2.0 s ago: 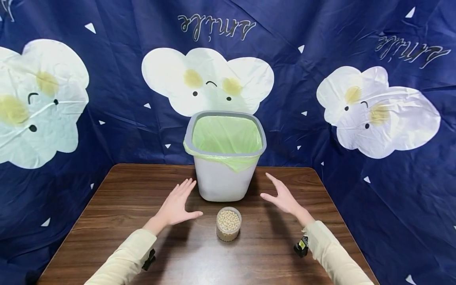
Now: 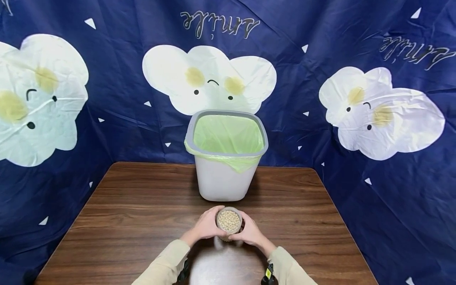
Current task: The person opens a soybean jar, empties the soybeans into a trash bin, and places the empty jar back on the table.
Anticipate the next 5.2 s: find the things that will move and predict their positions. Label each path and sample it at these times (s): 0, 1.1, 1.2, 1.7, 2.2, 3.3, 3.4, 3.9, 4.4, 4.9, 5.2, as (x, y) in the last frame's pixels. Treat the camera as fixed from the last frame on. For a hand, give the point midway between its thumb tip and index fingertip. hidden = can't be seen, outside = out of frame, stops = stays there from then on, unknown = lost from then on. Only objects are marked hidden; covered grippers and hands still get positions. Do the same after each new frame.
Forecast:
clear plastic soybean jar: (229, 226) (227, 210) (226, 206) (228, 203) (225, 203) (225, 203) (225, 203) stops
round translucent jar lid: (229, 220) (228, 204) (227, 201) (229, 197) (226, 198) (226, 198) (225, 197) (226, 198) (226, 196) (227, 195) (230, 199)
left hand: (220, 221) (220, 205) (220, 203) (222, 197) (221, 198) (221, 199) (221, 198) (221, 198) (221, 196) (221, 195) (217, 198)
right hand: (224, 224) (222, 207) (223, 205) (223, 201) stops

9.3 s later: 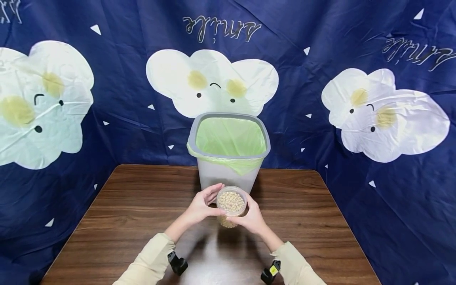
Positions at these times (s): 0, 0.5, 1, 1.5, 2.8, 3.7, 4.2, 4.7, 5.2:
round translucent jar lid: (232, 201) (231, 202) (232, 196) (233, 197) (233, 202) (233, 199) (233, 196) (232, 193) (216, 188)
left hand: (217, 199) (222, 202) (224, 197) (221, 197) (225, 202) (226, 199) (226, 196) (224, 194) (207, 190)

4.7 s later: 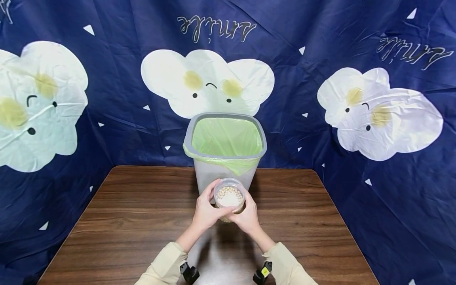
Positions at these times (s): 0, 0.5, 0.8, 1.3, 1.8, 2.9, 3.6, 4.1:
clear plastic soybean jar: (229, 202) (233, 202) (237, 202) (240, 203) (242, 204) (244, 206) stops
round translucent jar lid: (229, 193) (212, 189) (196, 189) (174, 196) (166, 209) (171, 225) stops
left hand: (220, 194) (204, 190) (188, 191) (165, 197) (158, 209) (162, 226) (160, 227) (156, 220)
right hand: (225, 199) (226, 199) (231, 199) (235, 199) (236, 201) (239, 203) stops

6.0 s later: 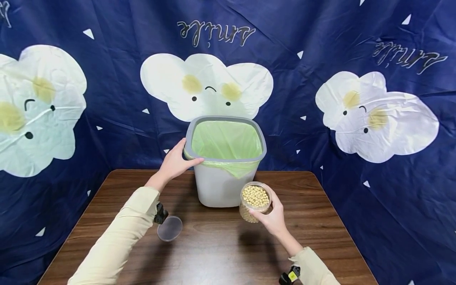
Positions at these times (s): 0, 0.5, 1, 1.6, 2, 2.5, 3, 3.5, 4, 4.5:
clear plastic soybean jar: (254, 202) (269, 183) (283, 161) (280, 140) (273, 132) (269, 131) (266, 134) (266, 135) (266, 131) (265, 129)
right hand: (251, 198) (265, 180) (278, 158) (274, 137) (266, 130) (260, 131) (256, 134) (255, 134) (255, 132) (255, 130)

